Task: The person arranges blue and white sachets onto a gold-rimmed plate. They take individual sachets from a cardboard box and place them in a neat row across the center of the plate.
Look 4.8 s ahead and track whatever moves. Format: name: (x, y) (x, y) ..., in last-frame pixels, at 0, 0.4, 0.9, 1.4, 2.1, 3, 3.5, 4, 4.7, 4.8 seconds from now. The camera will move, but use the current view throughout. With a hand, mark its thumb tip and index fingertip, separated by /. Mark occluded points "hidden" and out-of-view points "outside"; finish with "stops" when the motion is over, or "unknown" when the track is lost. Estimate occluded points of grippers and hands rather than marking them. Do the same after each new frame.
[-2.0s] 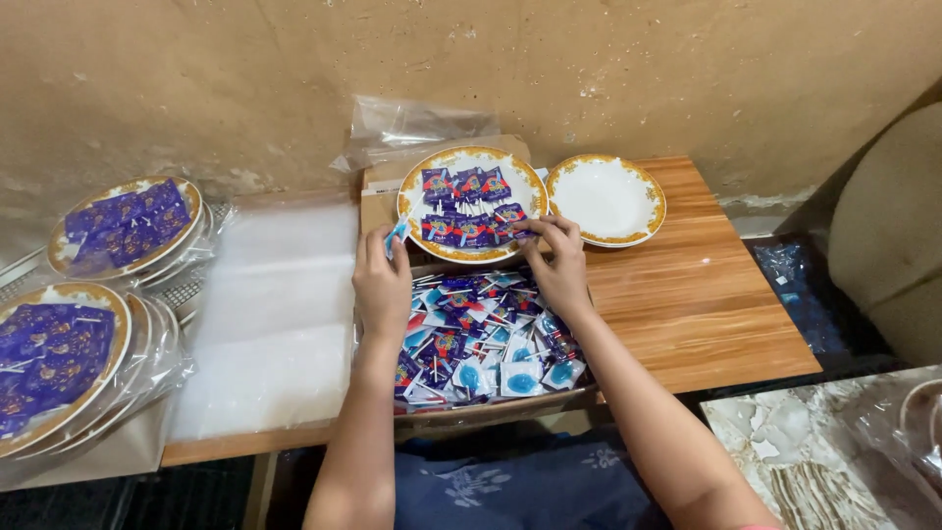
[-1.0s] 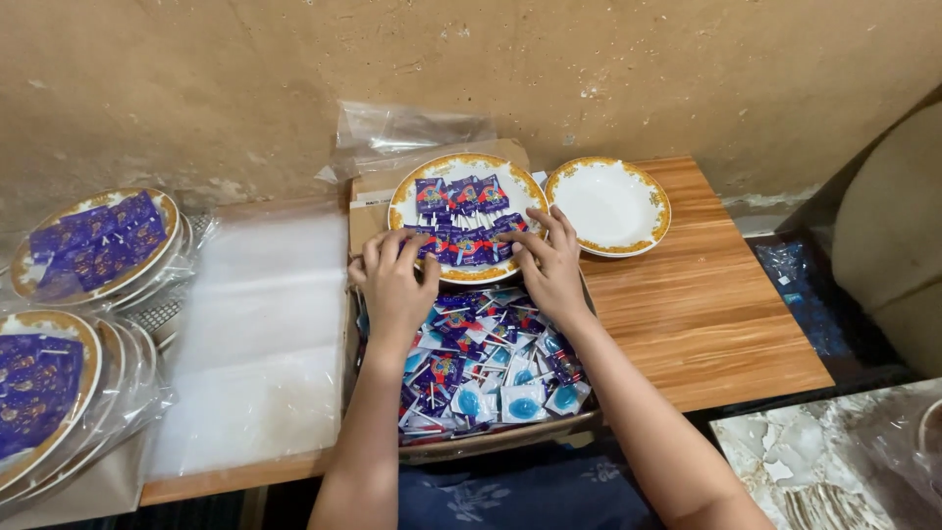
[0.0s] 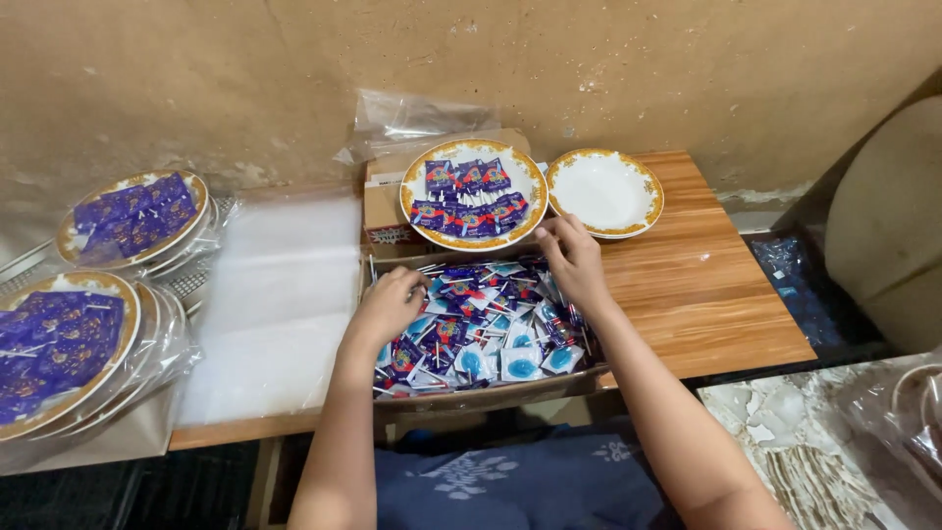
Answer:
purple and blue lollipop sachet: hidden hidden hidden hidden (420, 310) (418, 242) (423, 226) (419, 220) (433, 227) (435, 227)
purple and blue lollipop sachet: hidden hidden hidden (530, 286) (532, 283) (540, 249) (540, 223) (573, 206) (535, 209) (535, 207)
left hand: (421, 293)/(427, 289) (396, 309)/(409, 298) (410, 318)/(430, 308) (418, 321)/(424, 311) (417, 330)/(421, 320) (416, 260)/(411, 242) (414, 241)/(421, 221) (410, 235)/(420, 219) (417, 241)/(439, 232) (422, 245)/(442, 232)
right hand: (537, 231)/(534, 233) (532, 293)/(528, 283) (549, 299)/(540, 288) (542, 298)/(523, 279) (526, 294)/(518, 247) (531, 242)/(528, 218) (538, 236)/(558, 212) (561, 202)/(584, 183) (538, 217)/(559, 201) (534, 220)/(548, 210)

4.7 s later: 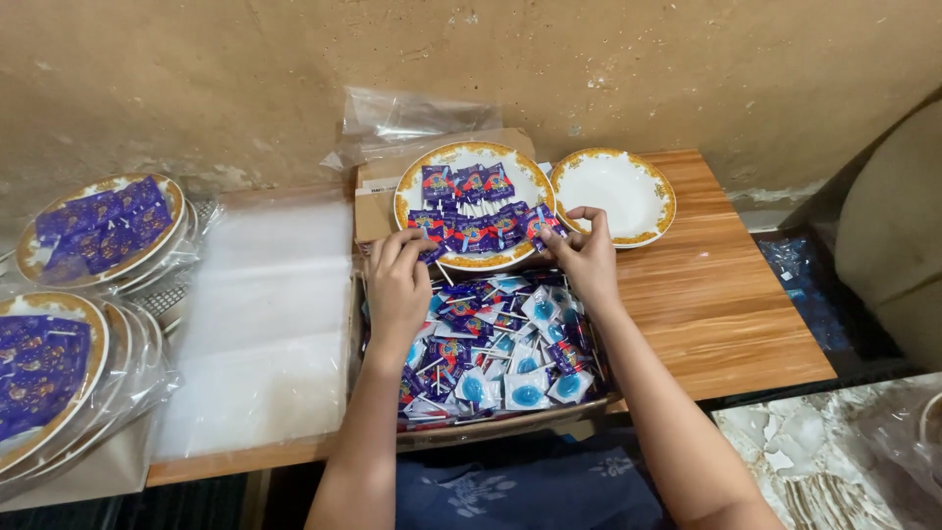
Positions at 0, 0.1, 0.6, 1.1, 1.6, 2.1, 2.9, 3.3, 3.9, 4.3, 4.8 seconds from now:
purple and blue lollipop sachet: (430, 247) (432, 247) (442, 233) (433, 235) (423, 220) stops
purple and blue lollipop sachet: (542, 225) (542, 222) (541, 227) (542, 221) (536, 212) (522, 185) (503, 199) (476, 204) (523, 183) (517, 189) (533, 172)
left hand: (412, 263)/(437, 252) (417, 266)/(440, 252) (461, 261)/(457, 249) (447, 261)/(438, 262) (429, 253)/(425, 265) (435, 248)/(431, 261) (439, 243)/(435, 261) (445, 241)/(441, 259) (437, 244)/(437, 245) (441, 253)/(442, 252) (442, 253)/(436, 239)
right hand: (545, 235)/(568, 216) (541, 238)/(555, 226) (568, 236)/(546, 215) (563, 239)/(568, 235) (573, 229)/(573, 223) (547, 201)/(549, 197) (509, 199)/(509, 197) (470, 210)/(463, 205) (516, 186)/(537, 171) (509, 204)/(509, 165) (533, 175)/(541, 153)

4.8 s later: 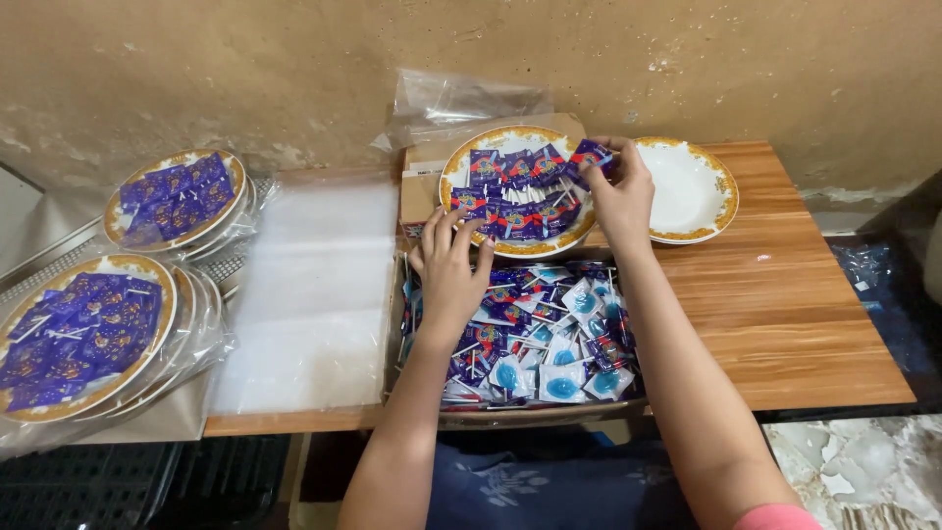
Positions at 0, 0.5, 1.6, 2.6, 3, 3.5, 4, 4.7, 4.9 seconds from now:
purple and blue lollipop sachet: (587, 162) (597, 174) (577, 206) (577, 206) (577, 206) (577, 206) hidden hidden hidden
purple and blue lollipop sachet: hidden hidden hidden (515, 366) (486, 309) (475, 278) (479, 258) (496, 243) (485, 238)
purple and blue lollipop sachet: hidden hidden hidden (591, 312) (592, 285) (599, 257) (603, 225) (554, 249) (560, 248)
left hand: (487, 242)/(482, 228) (487, 241)/(483, 226) (477, 290)/(478, 285) (512, 376)/(524, 354) (511, 327)/(501, 303) (476, 300)/(479, 266) (461, 269)/(469, 262) (473, 258)/(474, 255) (457, 257)/(464, 252)
right hand: (587, 165)/(597, 142) (587, 180)/(597, 167) (600, 237)/(600, 229) (587, 323)/(588, 300) (594, 291)/(596, 272) (590, 266)/(604, 236) (604, 234)/(603, 213) (582, 260)/(570, 248) (601, 261)/(581, 250)

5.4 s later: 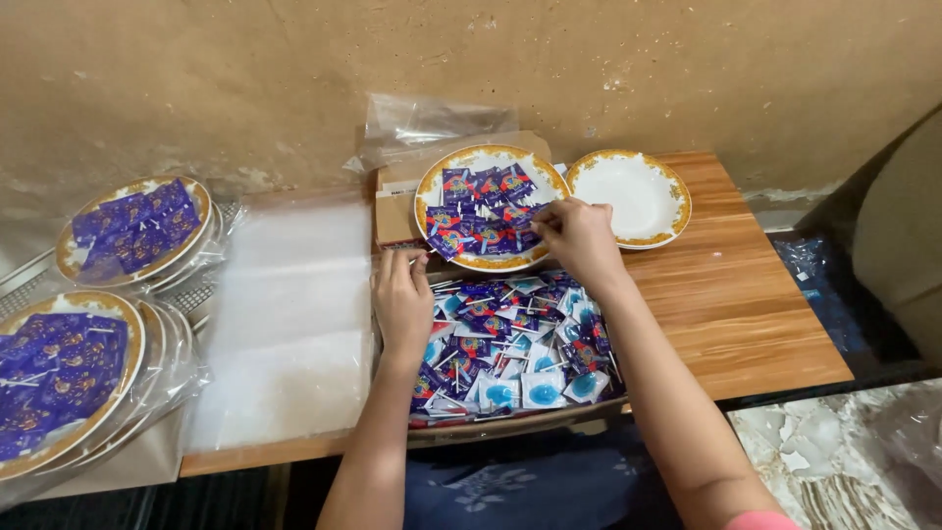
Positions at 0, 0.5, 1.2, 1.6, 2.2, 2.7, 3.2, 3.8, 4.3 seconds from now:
purple and blue lollipop sachet: (447, 241) (443, 235) (460, 240) (486, 241) hidden hidden hidden hidden hidden
purple and blue lollipop sachet: (523, 234) (507, 196) (496, 215) (523, 228) (501, 232) (507, 233) (528, 234) stops
left hand: (423, 255)/(422, 259) (429, 252)/(417, 260) (444, 254)/(430, 265) (444, 257)/(439, 255) (434, 270)/(430, 262) (429, 283)/(429, 279) (432, 363)/(438, 354) (439, 366)/(431, 336) (434, 335)/(435, 323)
right hand: (533, 230)/(537, 225) (504, 200)/(505, 196) (482, 222)/(477, 213) (523, 251)/(511, 220) (505, 238)/(496, 220) (518, 241)/(514, 226) (547, 343)/(545, 335) (543, 398)/(536, 387) (527, 407)/(516, 385)

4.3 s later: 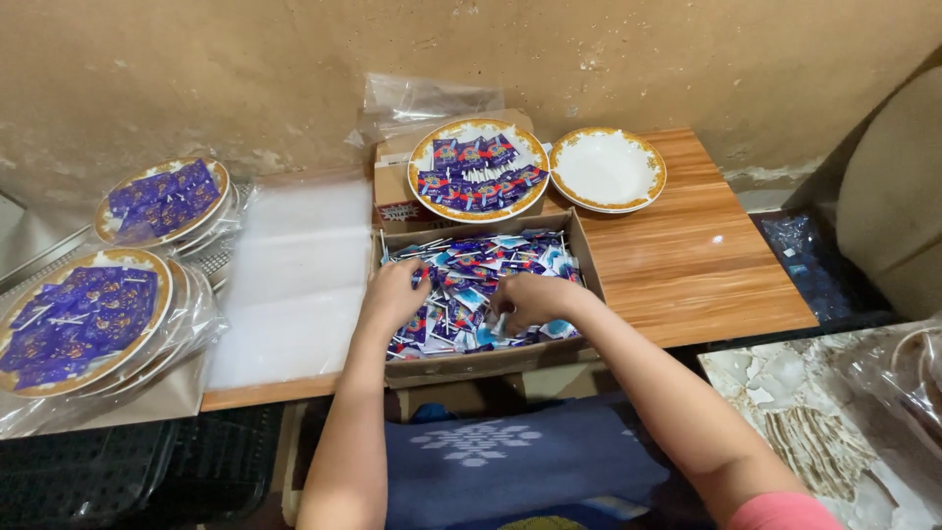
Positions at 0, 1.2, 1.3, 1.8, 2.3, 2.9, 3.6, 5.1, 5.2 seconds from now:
purple and blue lollipop sachet: (419, 277) (426, 193) (429, 191) (452, 187) (461, 190) (460, 189) (460, 189) hidden hidden
purple and blue lollipop sachet: (497, 312) (514, 179) (511, 179) (496, 185) (492, 189) (496, 187) (496, 187) hidden hidden
left hand: (427, 278)/(429, 270) (424, 195)/(420, 176) (427, 192)/(427, 183) (449, 193)/(454, 175) (469, 196)/(471, 192) (446, 214)/(445, 197) (460, 278)/(452, 269) (424, 213)/(412, 202) (417, 204)/(394, 190)
right hand: (509, 338)/(500, 321) (511, 188)/(508, 180) (509, 187)/(506, 179) (507, 190)/(503, 180) (502, 189)/(496, 177) (519, 185)/(515, 168) (518, 303)/(511, 291) (545, 168)/(563, 168) (539, 170)/(558, 155)

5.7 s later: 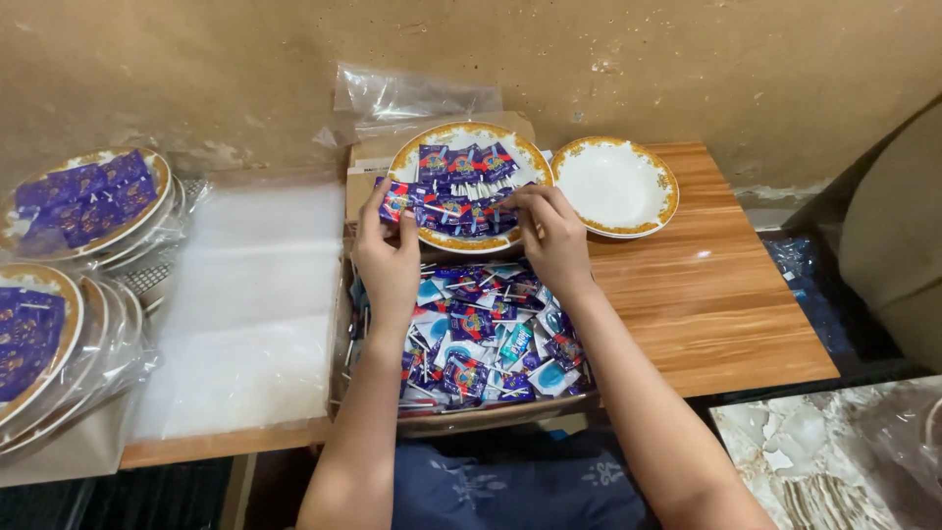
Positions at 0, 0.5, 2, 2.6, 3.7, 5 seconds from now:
purple and blue lollipop sachet: hidden hidden hidden hidden (405, 291) (456, 199)
purple and blue lollipop sachet: hidden hidden hidden hidden (479, 301) (527, 195)
left hand: (406, 219)/(387, 181) (415, 216)/(420, 198) (417, 237)/(426, 189) (405, 314)/(417, 305) (397, 300)/(412, 275) (454, 219)/(459, 206)
right hand: (519, 206)/(504, 206) (519, 207)/(505, 193) (520, 213)/(511, 200) (516, 308)/(512, 306) (477, 314)/(471, 288) (540, 198)/(536, 191)

